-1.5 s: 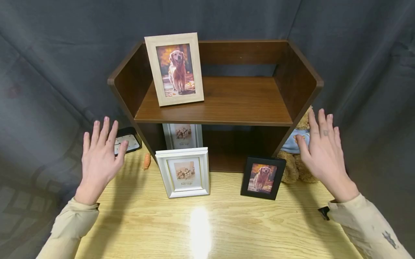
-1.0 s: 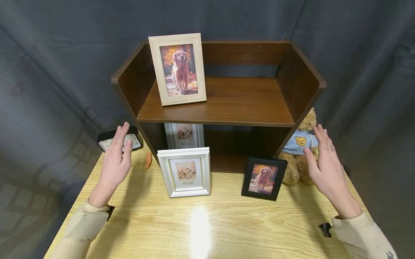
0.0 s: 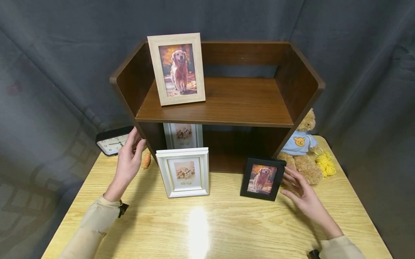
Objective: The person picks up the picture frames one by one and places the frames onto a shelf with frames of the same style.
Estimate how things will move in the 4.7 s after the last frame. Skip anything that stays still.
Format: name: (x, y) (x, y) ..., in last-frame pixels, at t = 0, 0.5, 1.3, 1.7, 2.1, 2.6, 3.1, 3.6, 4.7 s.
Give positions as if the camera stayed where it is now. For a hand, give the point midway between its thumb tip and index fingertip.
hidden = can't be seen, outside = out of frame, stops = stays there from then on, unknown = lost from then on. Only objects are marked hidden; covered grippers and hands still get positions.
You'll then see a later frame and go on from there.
right hand: (289, 182) (282, 182) (280, 180) (279, 181) (278, 182) (279, 182) (281, 181) (283, 179) (288, 173)

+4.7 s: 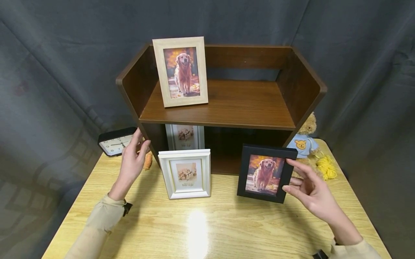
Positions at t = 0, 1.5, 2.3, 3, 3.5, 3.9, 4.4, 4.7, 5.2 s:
black picture frame with dog photo: (265, 175) (266, 161) (269, 149) (275, 131) (276, 119) (274, 106) (266, 93) (262, 88) (258, 82)
right hand: (289, 175) (292, 160) (300, 147) (308, 129) (310, 118) (307, 106) (298, 91) (292, 84) (286, 77)

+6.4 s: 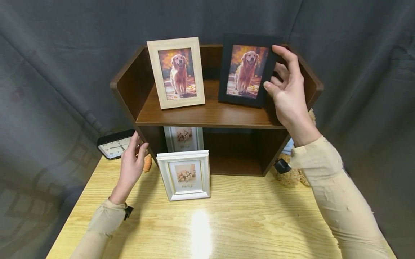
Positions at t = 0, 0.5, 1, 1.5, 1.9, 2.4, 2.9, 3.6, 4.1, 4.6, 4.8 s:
right hand: (272, 62) (272, 62) (267, 70) (267, 69) (267, 68) (276, 69) (277, 93) (255, 137) (237, 160) (222, 173) (219, 175)

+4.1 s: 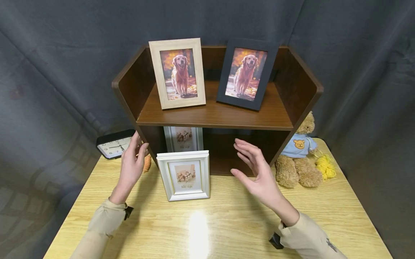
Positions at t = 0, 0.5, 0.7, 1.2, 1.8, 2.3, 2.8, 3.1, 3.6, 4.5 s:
right hand: (237, 160) (223, 174) (220, 176) (213, 179) (207, 180) (204, 180) (203, 180) (203, 178) (204, 177) (210, 176)

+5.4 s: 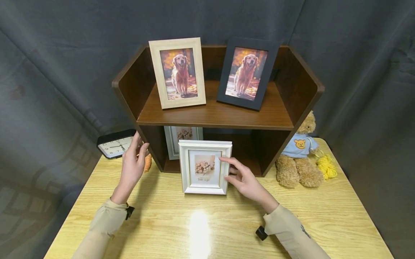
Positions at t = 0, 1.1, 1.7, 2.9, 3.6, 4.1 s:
white picture frame with gold trim and flower print: (205, 168) (223, 156) (228, 148) (231, 141) stops
right hand: (224, 170) (243, 158) (247, 148) (250, 138) stops

